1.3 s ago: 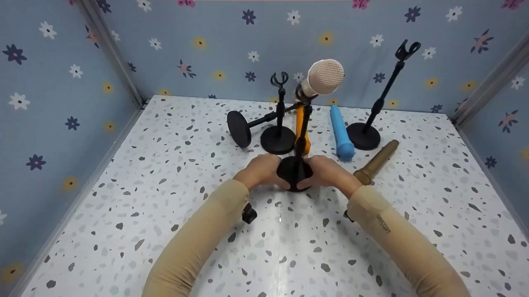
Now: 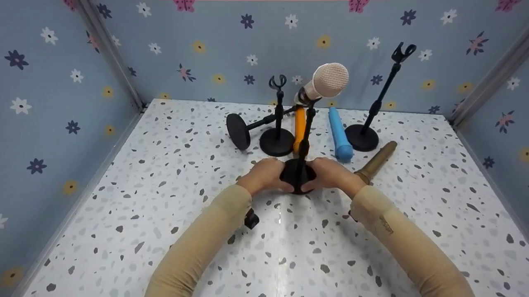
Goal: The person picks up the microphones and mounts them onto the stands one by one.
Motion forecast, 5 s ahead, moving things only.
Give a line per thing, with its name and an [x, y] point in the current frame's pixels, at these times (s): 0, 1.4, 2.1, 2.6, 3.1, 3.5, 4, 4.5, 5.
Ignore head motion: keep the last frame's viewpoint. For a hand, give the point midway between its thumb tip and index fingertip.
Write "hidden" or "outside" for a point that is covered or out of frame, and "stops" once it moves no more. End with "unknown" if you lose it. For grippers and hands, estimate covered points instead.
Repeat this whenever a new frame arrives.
black microphone stand: [303, 149] [332, 134] stops
pale pink microphone: [322, 85] [359, 70] stops
left hand: [282, 178] [310, 166] [308, 164] [308, 162] [308, 161] [308, 158] [305, 159] [297, 164] [281, 172]
right hand: [298, 178] [323, 157] [323, 156] [323, 157] [324, 157] [323, 156] [328, 150] [355, 152] [362, 171]

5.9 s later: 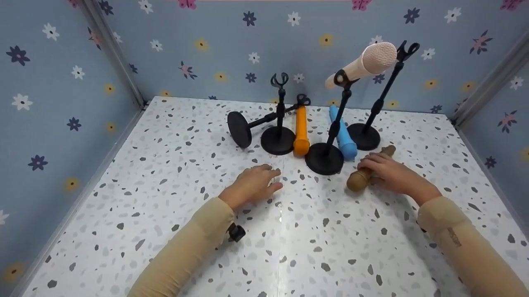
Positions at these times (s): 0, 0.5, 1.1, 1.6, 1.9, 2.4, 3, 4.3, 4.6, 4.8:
gold microphone: [369, 169] [376, 164] [384, 161] [391, 155] [395, 156] [408, 143] [396, 137] [389, 144] [385, 152] [382, 156]
short black microphone stand: [279, 118] [279, 118] [279, 118] [279, 118] [281, 117] [280, 117] [280, 118] [277, 130] [277, 136] [279, 139]
left hand: [276, 175] [277, 174] [276, 167] [273, 140] [274, 136] [276, 129] [276, 126] [272, 134] [271, 142] [272, 146]
right hand: [358, 171] [356, 169] [355, 168] [354, 166] [355, 166] [349, 163] [348, 148] stops

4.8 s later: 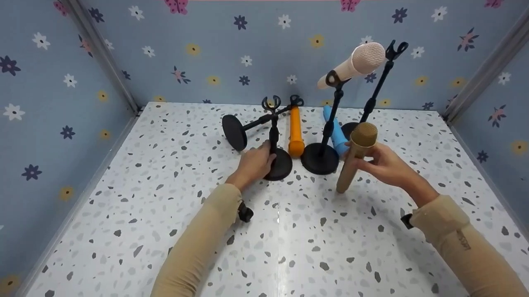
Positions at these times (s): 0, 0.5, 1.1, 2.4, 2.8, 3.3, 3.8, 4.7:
gold microphone: [355, 155] [356, 149] [355, 150] [359, 148] [358, 147] [360, 140] [370, 120] [375, 107]
short black microphone stand: [274, 141] [278, 145] [289, 150] [303, 162] [301, 161] stops
left hand: [268, 147] [272, 150] [283, 156] [298, 167] [295, 166] [295, 163] [296, 159] [303, 143]
right hand: [342, 149] [343, 144] [341, 147] [343, 146] [342, 144] [343, 138] [348, 118] [353, 103]

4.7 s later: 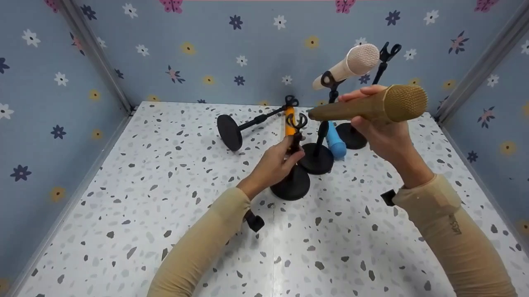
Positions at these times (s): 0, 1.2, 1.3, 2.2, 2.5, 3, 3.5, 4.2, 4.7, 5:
gold microphone: [369, 107] [355, 104] [354, 104] [336, 105] [327, 112] [310, 123] [312, 115] [295, 106] [318, 108] [320, 115]
right hand: [348, 103] [330, 102] [328, 101] [310, 104] [305, 110] [291, 124] [289, 119] [281, 106] [296, 109] [298, 115]

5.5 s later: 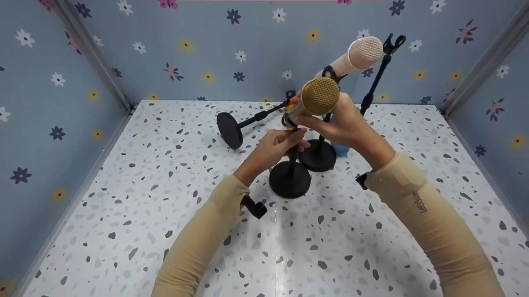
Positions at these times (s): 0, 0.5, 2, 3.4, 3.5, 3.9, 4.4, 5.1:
gold microphone: [311, 102] [307, 108] [303, 111] stops
right hand: [289, 107] [288, 110] [292, 110] [307, 152] [304, 157] [294, 167] [291, 176] [290, 177]

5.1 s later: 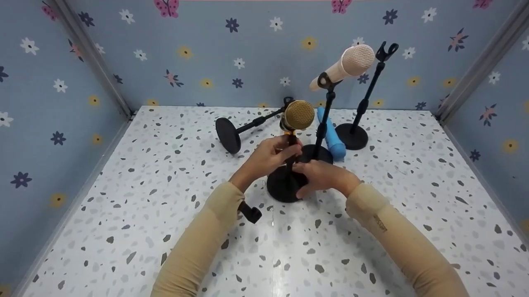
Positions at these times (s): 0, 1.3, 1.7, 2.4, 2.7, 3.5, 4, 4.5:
gold microphone: [296, 117] [298, 118] [299, 119] [299, 117] [299, 117] [300, 116] [300, 110] [302, 100]
left hand: [294, 146] [293, 148] [292, 151] [291, 150] [291, 151] [292, 142] [292, 137] [294, 133]

